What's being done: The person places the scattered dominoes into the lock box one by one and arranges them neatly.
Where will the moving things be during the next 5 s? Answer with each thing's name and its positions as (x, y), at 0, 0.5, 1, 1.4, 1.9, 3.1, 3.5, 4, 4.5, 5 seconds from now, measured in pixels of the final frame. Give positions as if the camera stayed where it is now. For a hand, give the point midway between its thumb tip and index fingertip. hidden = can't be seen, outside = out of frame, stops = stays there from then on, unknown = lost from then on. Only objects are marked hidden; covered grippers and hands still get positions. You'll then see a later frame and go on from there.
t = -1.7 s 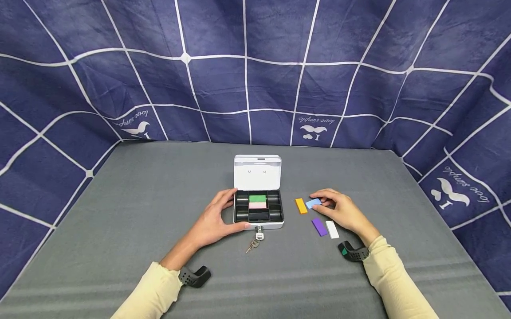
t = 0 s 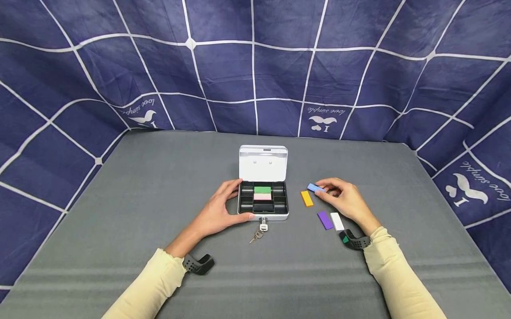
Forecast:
light blue domino: (316, 189) (316, 185) (308, 181) (299, 180) (286, 181) (261, 189) stops
right hand: (316, 190) (317, 187) (311, 184) (302, 183) (288, 186) (263, 194) stops

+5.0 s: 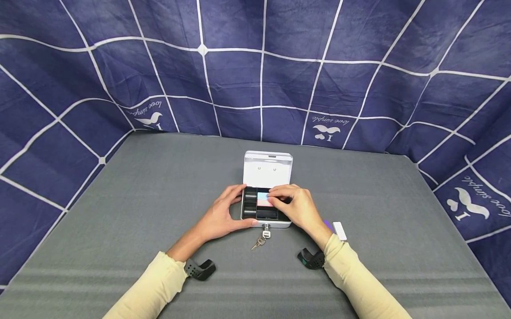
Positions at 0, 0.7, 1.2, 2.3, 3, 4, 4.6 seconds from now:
right hand: (265, 199) (269, 197) (282, 196) (314, 196) (309, 207) (316, 207) (317, 206)

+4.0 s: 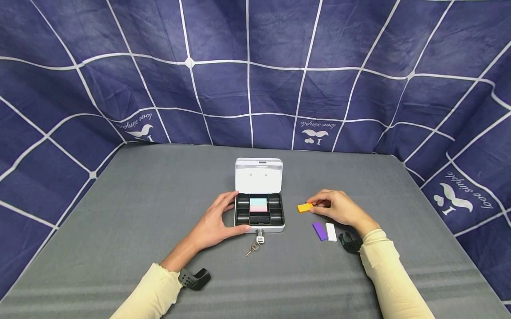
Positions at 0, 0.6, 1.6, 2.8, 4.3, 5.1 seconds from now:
orange domino: (305, 207) (304, 206) (297, 195) (276, 202) (263, 216) (261, 218)
right hand: (308, 209) (308, 209) (301, 200) (280, 205) (264, 219) (262, 220)

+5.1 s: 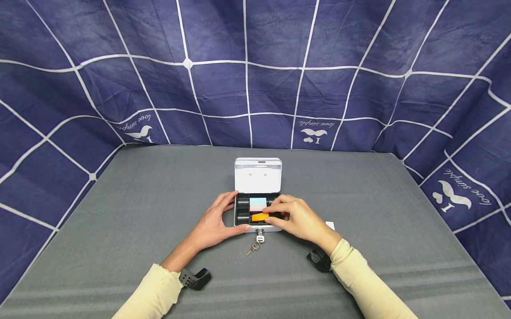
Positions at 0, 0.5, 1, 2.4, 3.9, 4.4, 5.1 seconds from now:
white domino: (331, 225) (331, 225) (331, 225) (331, 225) (331, 225) (329, 231) (322, 232)
right hand: (262, 219) (261, 219) (262, 219) (303, 218) (323, 228) (328, 231) (326, 233)

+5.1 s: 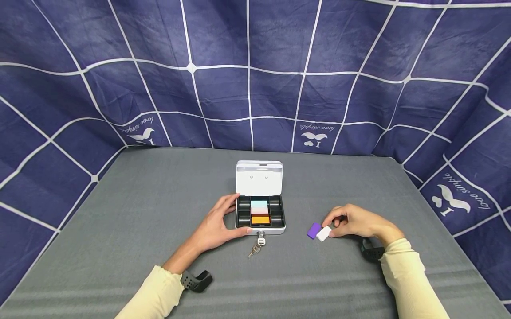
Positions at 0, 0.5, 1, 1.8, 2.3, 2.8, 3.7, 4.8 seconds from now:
white domino: (324, 233) (320, 231) (302, 214) (281, 207) (269, 214) (263, 219) stops
right hand: (327, 235) (324, 235) (305, 218) (284, 211) (270, 217) (264, 223) (264, 226) (292, 216)

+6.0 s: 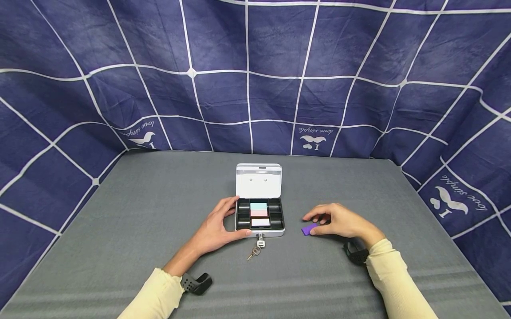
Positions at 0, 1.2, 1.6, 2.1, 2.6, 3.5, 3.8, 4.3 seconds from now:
purple domino: (310, 229) (310, 229) (307, 223) (300, 216) (286, 215) (264, 220) (261, 220) (259, 221)
right hand: (306, 229) (307, 233) (305, 227) (297, 220) (283, 218) (260, 224) stops

